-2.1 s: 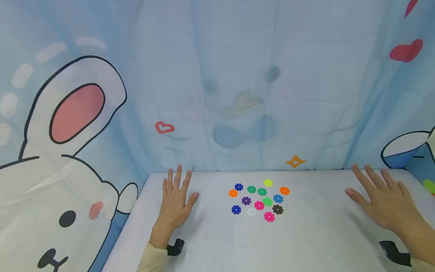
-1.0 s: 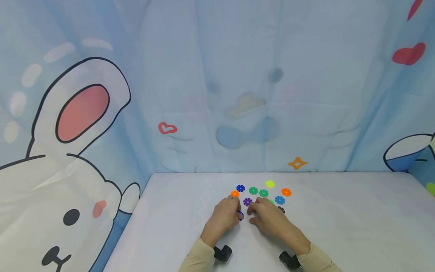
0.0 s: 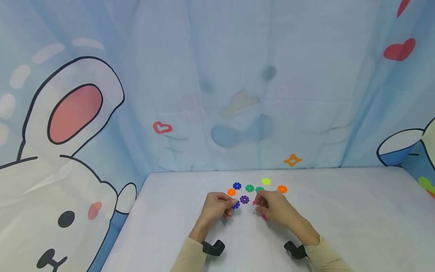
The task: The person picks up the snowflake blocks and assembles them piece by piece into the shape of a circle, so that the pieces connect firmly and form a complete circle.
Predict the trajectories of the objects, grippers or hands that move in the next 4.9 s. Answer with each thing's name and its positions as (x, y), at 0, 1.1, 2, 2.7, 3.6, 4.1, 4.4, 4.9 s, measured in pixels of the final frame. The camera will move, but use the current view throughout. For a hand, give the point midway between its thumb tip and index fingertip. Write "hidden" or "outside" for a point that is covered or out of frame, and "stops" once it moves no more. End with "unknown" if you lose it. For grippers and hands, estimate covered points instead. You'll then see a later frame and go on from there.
dark blue snowflake block: (236, 204) (244, 197) stops
white snowflake block: (256, 208) (254, 194) (252, 196) (251, 198) (249, 195) (252, 193) stops
left hand: (248, 200) (256, 196) stops
right hand: (267, 206) (268, 194) (266, 195) (266, 195) (263, 193) (266, 191) stops

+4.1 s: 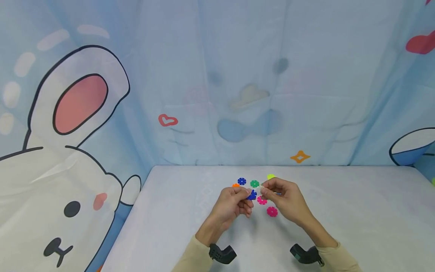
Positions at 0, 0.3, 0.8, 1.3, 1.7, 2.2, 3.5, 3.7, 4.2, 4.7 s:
pink snowflake block: (272, 212) (272, 212) (272, 212) (272, 212) (272, 212) (272, 212) (272, 212) (271, 208) (272, 186) (267, 188)
right hand: (272, 188) (273, 187) (272, 188) (272, 189) (272, 190) (281, 200) (281, 211) (281, 208) (284, 184) (279, 184)

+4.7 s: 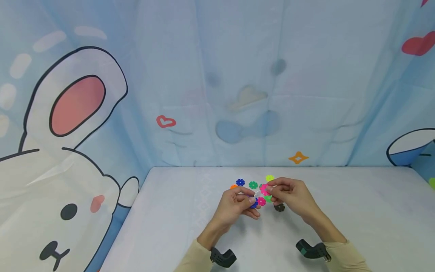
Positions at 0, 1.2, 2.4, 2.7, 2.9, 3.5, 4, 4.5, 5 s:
dark blue snowflake block: (254, 203) (252, 205) (253, 206) (251, 207) (250, 206) (246, 212) (254, 211) (253, 206) (253, 202)
white snowflake block: (258, 195) (256, 197) (254, 197) (252, 198) (250, 198) (247, 203) (253, 201) (253, 198) (252, 193)
pink snowflake block: (265, 189) (264, 193) (258, 193) (254, 191) (252, 191) (250, 195) (254, 193) (253, 190) (251, 185)
dark brown snowflake block: (279, 207) (279, 207) (279, 207) (278, 206) (278, 207) (278, 205) (270, 188) (266, 185) (265, 181)
left hand: (267, 196) (266, 197) (264, 197) (262, 198) (261, 194) (258, 196) (262, 194) (262, 191) (262, 186)
right hand: (278, 185) (276, 189) (282, 183) (289, 204) (288, 206) (288, 201) (282, 186) (280, 185) (279, 179)

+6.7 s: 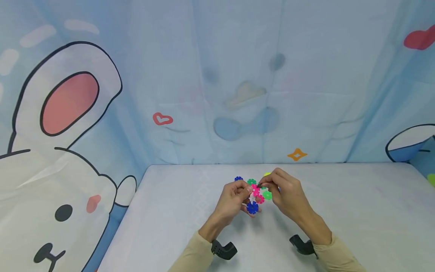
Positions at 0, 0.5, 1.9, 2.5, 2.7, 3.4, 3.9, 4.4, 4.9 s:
dark blue snowflake block: (253, 207) (252, 209) (244, 201) (245, 205) (246, 205) (245, 205) (246, 205) stops
white snowflake block: (253, 199) (252, 200) (242, 193) (245, 196) (246, 196) (246, 196) (246, 198) stops
pink snowflake block: (255, 190) (256, 192) (244, 186) (247, 189) (248, 189) (249, 189) (250, 191) stops
dark brown snowflake block: (260, 186) (259, 186) (248, 180) (253, 183) (255, 184) (256, 184) (256, 186) stops
pink snowflake block: (260, 199) (260, 199) (263, 205) (264, 180) (264, 179) (263, 181) (262, 182) stops
left hand: (265, 190) (266, 190) (253, 183) (258, 186) (260, 186) (260, 186) (260, 188) stops
right hand: (274, 183) (273, 184) (271, 204) (277, 175) (276, 175) (275, 179) (274, 180) stops

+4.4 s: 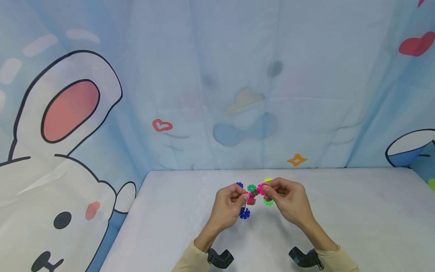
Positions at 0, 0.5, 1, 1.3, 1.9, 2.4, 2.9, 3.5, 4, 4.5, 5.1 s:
dark blue snowflake block: (245, 213) (245, 214) (246, 217) (247, 219) (263, 216) (269, 209) (276, 219) (279, 232) (275, 233) stops
white snowflake block: (246, 206) (246, 207) (245, 208) (245, 210) (255, 211) (261, 207) (267, 216) (270, 226) (267, 228) stops
pink snowflake block: (249, 197) (249, 198) (247, 200) (245, 201) (248, 206) (253, 206) (259, 212) (261, 220) (259, 222) stops
dark brown snowflake block: (256, 193) (255, 195) (251, 193) (247, 195) (246, 199) (247, 200) (254, 204) (259, 212) (257, 212) stops
pink snowflake block: (262, 189) (262, 191) (256, 187) (251, 187) (246, 190) (243, 192) (252, 196) (257, 203) stops
light green snowflake block: (268, 202) (268, 202) (268, 202) (268, 202) (274, 208) (270, 198) (265, 190) (262, 194) (261, 196) (260, 196) (257, 199)
left hand: (260, 195) (261, 196) (258, 191) (260, 194) (261, 192) (263, 192) (265, 195) (269, 199) stops
right hand: (274, 187) (273, 188) (278, 183) (275, 200) (280, 208) (282, 194) (279, 188) (274, 193) (272, 192) (272, 193) (269, 194)

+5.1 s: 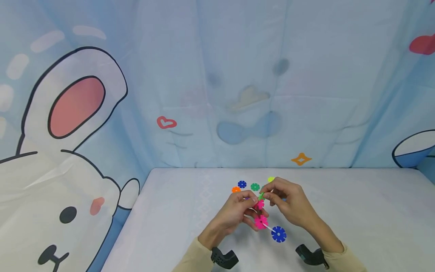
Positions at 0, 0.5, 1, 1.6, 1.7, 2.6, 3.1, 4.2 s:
dark blue snowflake block: (279, 234) (272, 222) (276, 221) (281, 217) (281, 219) (280, 231) (272, 235) (275, 217)
white snowflake block: (269, 228) (264, 217) (268, 218) (271, 215) (273, 217) (271, 227) (265, 229) (266, 215)
pink snowflake block: (261, 222) (256, 213) (259, 213) (262, 212) (263, 214) (263, 221) (258, 223) (258, 214)
dark brown snowflake block: (259, 213) (253, 205) (256, 206) (257, 205) (259, 207) (261, 213) (258, 215) (251, 207)
pink snowflake block: (260, 204) (252, 196) (254, 197) (254, 196) (256, 197) (262, 205) (261, 208) (247, 199)
light green snowflake block: (262, 197) (254, 188) (255, 188) (255, 189) (256, 189) (264, 197) (265, 200) (246, 192)
light blue snowflake block: hidden (282, 196) (284, 202) (274, 186) (273, 186) (270, 191) (269, 194) (247, 185)
left hand: (270, 200) (263, 193) (264, 194) (264, 194) (265, 194) (270, 199) (270, 202) (259, 191)
right hand: (273, 193) (287, 193) (292, 202) (286, 183) (286, 181) (281, 186) (279, 190) (269, 196)

